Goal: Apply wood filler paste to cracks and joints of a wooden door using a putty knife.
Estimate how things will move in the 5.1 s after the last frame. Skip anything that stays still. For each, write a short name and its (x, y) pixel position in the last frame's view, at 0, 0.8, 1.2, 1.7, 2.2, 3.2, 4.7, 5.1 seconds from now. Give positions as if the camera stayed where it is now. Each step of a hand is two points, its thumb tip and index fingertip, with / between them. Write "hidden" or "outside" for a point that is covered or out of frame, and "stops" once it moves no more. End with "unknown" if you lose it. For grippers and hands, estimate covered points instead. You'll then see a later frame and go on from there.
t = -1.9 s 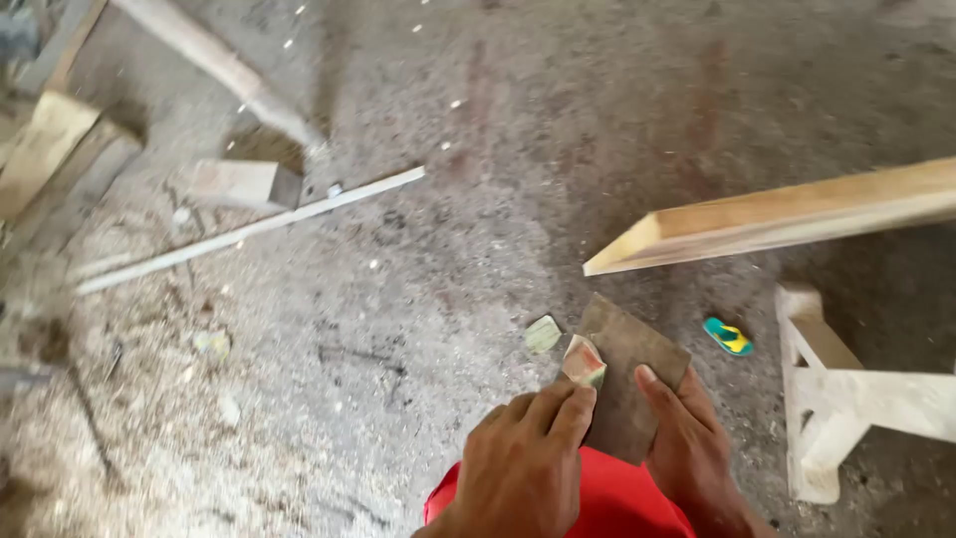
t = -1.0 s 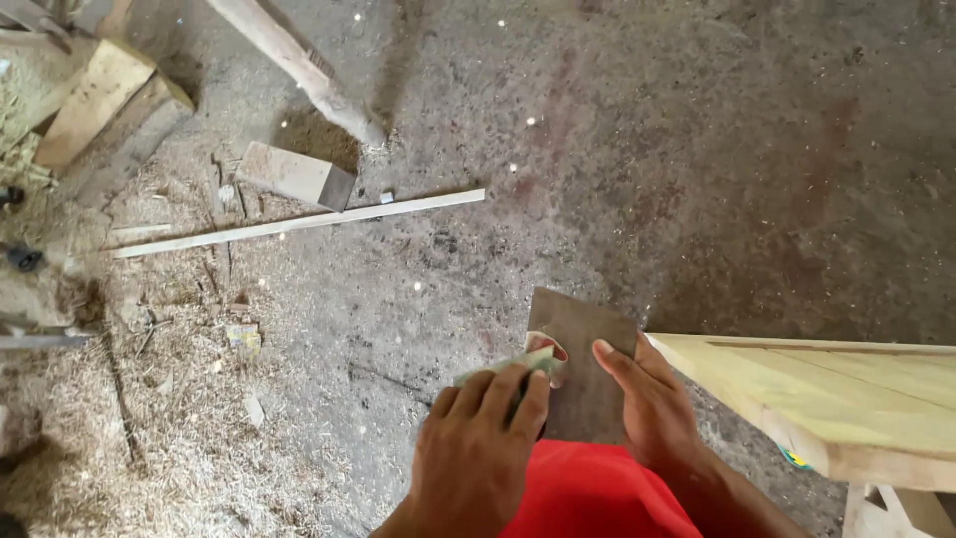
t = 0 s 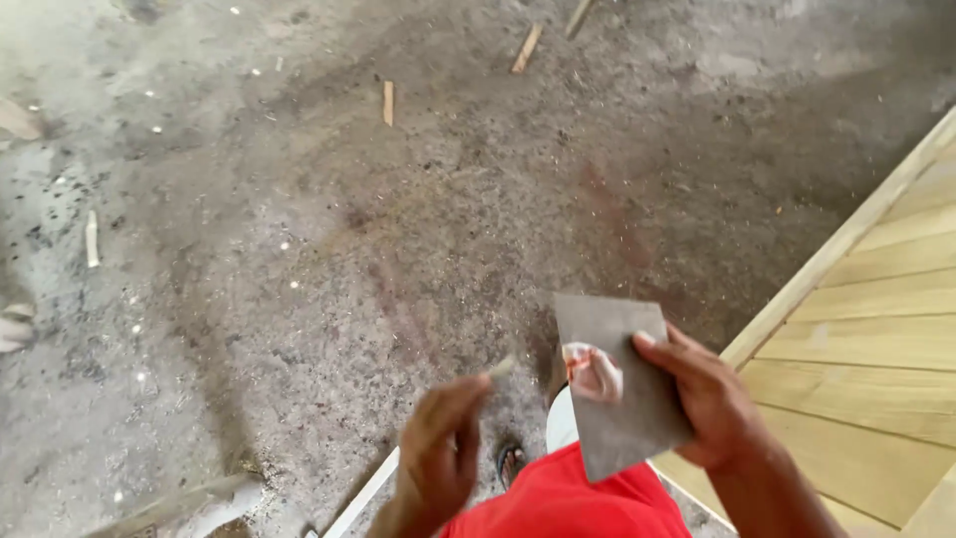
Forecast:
small dark metal putty scraper: (481, 389) (523, 226) (553, 186) (677, 24) outside outside outside outside
large gray metal mixing plate: (620, 381) (578, 230) (604, 173) (681, 124) (780, 14) outside outside outside
left hand: (476, 409)/(482, 381) (516, 214)/(523, 197) (541, 173)/(554, 159) (655, 63)/(687, 28) outside outside outside outside
right hand: (641, 337)/(615, 322) (587, 189)/(568, 199) (627, 144)/(610, 151) (713, 93)/(670, 95) outside outside outside outside

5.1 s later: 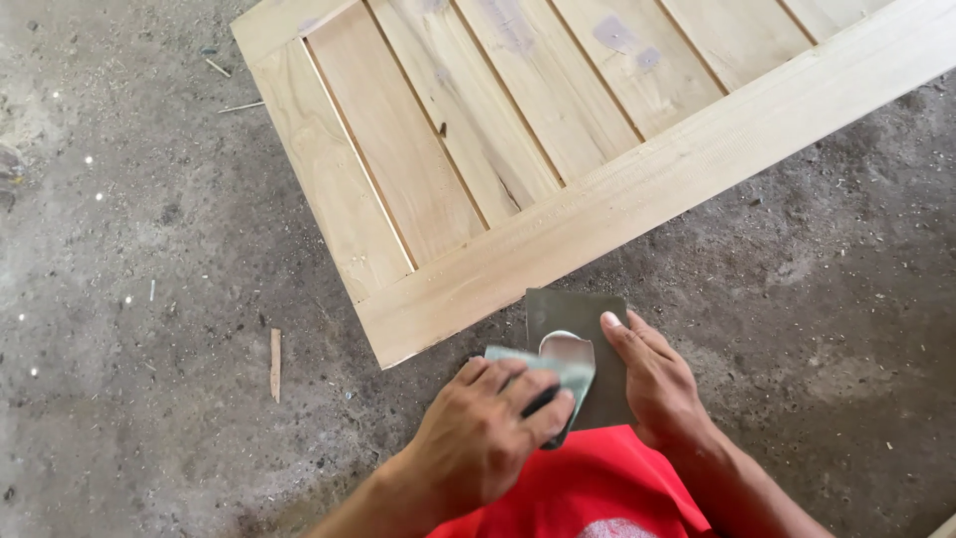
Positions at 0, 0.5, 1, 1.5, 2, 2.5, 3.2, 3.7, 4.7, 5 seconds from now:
small dark metal putty scraper: (541, 389) (536, 377) (537, 376) (564, 405) (539, 391) (466, 332) (543, 373) (537, 380) (505, 358) (518, 330)
large gray metal mixing plate: (580, 356) (581, 357) (584, 356) (589, 363) (588, 372) (599, 353) (578, 339) (628, 371) (659, 355) (631, 377)
left hand: (540, 424)/(563, 391) (538, 420)/(563, 387) (542, 417)/(565, 382) (542, 442)/(572, 409) (537, 444)/(557, 421) (446, 343)/(457, 312) (527, 360)/(531, 330) (534, 387)/(563, 358) (491, 364)/(500, 333) (501, 324)/(511, 296)
right hand: (618, 321)/(624, 315) (614, 317)/(594, 310) (616, 318)/(596, 310) (623, 319)/(606, 321) (614, 321)/(580, 320) (630, 299)/(606, 293) (587, 298)/(562, 311) (648, 326)/(614, 347) (680, 322)/(663, 307) (644, 332)/(623, 323)

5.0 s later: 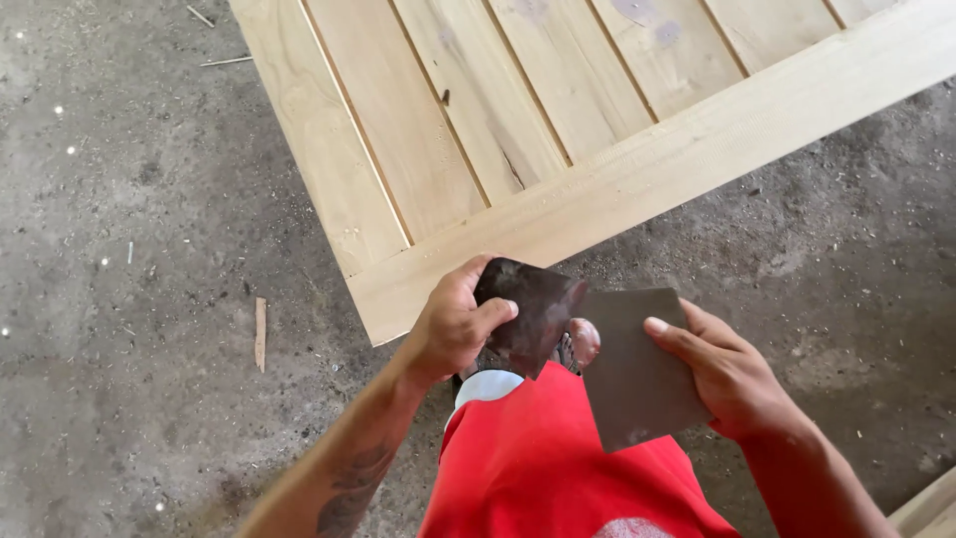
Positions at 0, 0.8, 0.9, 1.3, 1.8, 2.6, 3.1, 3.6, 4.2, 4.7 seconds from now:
small dark metal putty scraper: (527, 312) (558, 371) (545, 365) (463, 330) (509, 316) (563, 322) (561, 354) (551, 350) (574, 344) (577, 333)
large gray metal mixing plate: (641, 365) (590, 351) (588, 352) (606, 338) (580, 306) (589, 313) (579, 324) (567, 324) (596, 318) (605, 332)
left hand: (510, 306)/(520, 276) (555, 408)/(580, 386) (548, 398)/(563, 390) (453, 346)/(460, 336) (490, 332)/(505, 280) (551, 380)/(582, 323) (540, 371)/(566, 328) (537, 364)/(559, 326) (564, 387)/(590, 329) (576, 379)/(598, 327)
right hand: (659, 319)/(635, 308) (629, 312)/(598, 320) (622, 313)/(595, 311) (650, 303)/(622, 289) (633, 311)/(615, 272) (622, 338)/(610, 277) (611, 349)/(600, 287) (603, 345)/(592, 285) (633, 342)/(619, 281) (643, 356)/(629, 298)

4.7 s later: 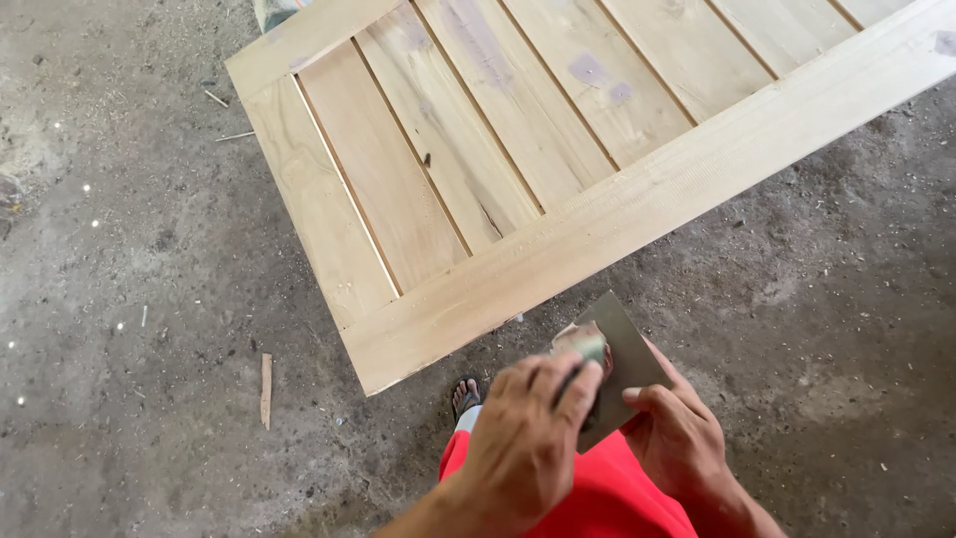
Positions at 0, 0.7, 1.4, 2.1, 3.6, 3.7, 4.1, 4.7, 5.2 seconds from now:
small dark metal putty scraper: (571, 368) (589, 395) (469, 339) (550, 370) (488, 398) (481, 419) (473, 379) (502, 374) (497, 362)
large gray metal mixing plate: (600, 368) (624, 373) (632, 370) (584, 335) (590, 372) (592, 371) (556, 367) stops
left hand: (572, 412)/(590, 361) (581, 453)/(615, 413) (456, 350)/(469, 317) (530, 362)/(539, 332) (490, 437)/(518, 408) (476, 451)/(511, 427) (456, 405)/(470, 357) (505, 418)/(500, 361) (501, 403)/(494, 342)
right hand: (638, 390)/(622, 334) (677, 329)/(620, 337) (672, 297)/(641, 315) (585, 287)/(583, 307) (586, 331)/(572, 333) (590, 328)/(578, 332) (578, 350)/(564, 324) (575, 386)/(553, 333) (581, 387)/(562, 334)

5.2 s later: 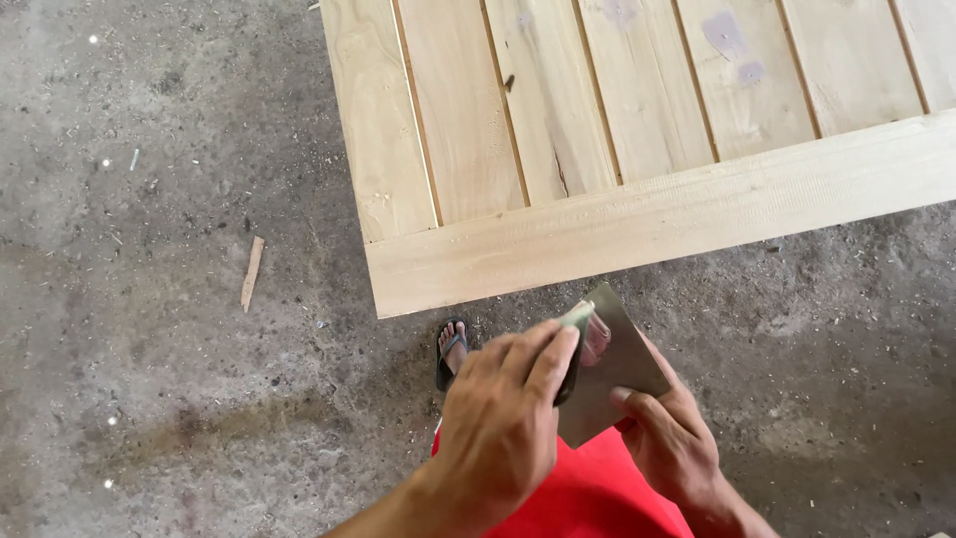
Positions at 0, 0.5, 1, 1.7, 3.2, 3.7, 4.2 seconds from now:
small dark metal putty scraper: (562, 347) (576, 373) (580, 392) (576, 367) (494, 309) (537, 329) (580, 391)
large gray metal mixing plate: (600, 363) (605, 361) (601, 356) (607, 363) (655, 376) (639, 397) (629, 338)
left hand: (552, 390)/(566, 326) (566, 411)/(584, 349) (566, 433)/(590, 373) (557, 403)/(583, 350) (474, 317)/(487, 280) (523, 315)/(534, 281) (558, 369)/(583, 332)
right hand: (627, 391)/(617, 328) (634, 386)/(620, 326) (637, 383)/(622, 319) (638, 389)/(625, 333) (733, 308)/(680, 321) (654, 314)/(642, 318) (666, 283)/(632, 304)

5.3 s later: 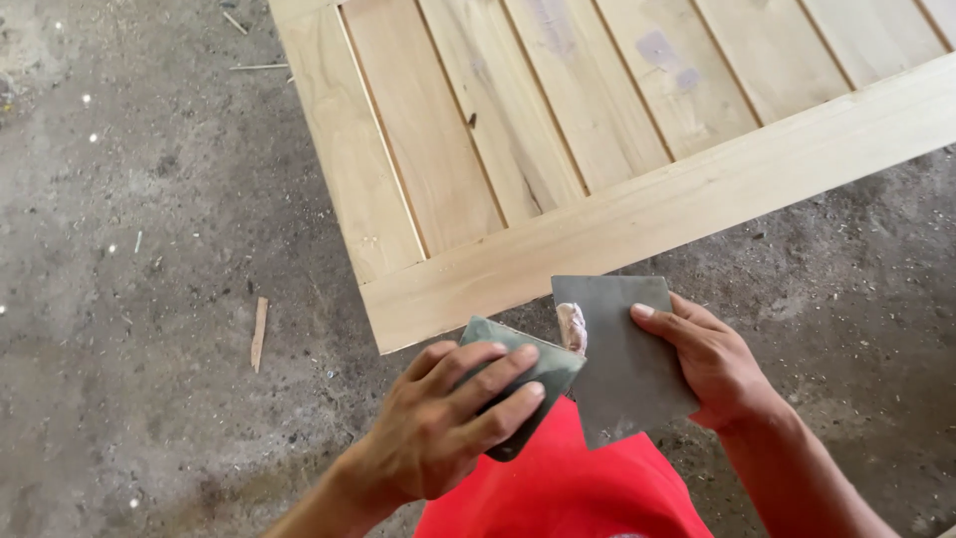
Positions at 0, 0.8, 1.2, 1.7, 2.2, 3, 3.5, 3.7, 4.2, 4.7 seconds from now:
small dark metal putty scraper: (520, 381) (436, 252) (448, 252) (446, 272) (435, 282) (423, 295) (418, 301) (484, 309) (390, 301) (404, 298)
large gray metal mixing plate: (621, 354) (677, 363) (686, 395) (662, 378) (663, 385) (668, 376) (651, 374) (607, 358) (657, 336) (698, 365)
left hand: (501, 414)/(534, 386) (417, 261)/(446, 249) (428, 262)/(452, 243) (441, 289)/(459, 269) (425, 297)/(448, 277) (417, 310)/(436, 286) (410, 309)/(427, 291) (475, 338)/(501, 313) (388, 318)/(391, 285) (397, 308)/(410, 289)
right hand: (644, 306)/(620, 302) (707, 334)/(700, 331) (717, 368)/(706, 370) (690, 348)/(678, 352) (686, 423)/(680, 358) (690, 342)/(684, 348) (674, 340)/(669, 345) (621, 328)/(609, 332) (675, 302)/(654, 299) (721, 340)/(703, 341)

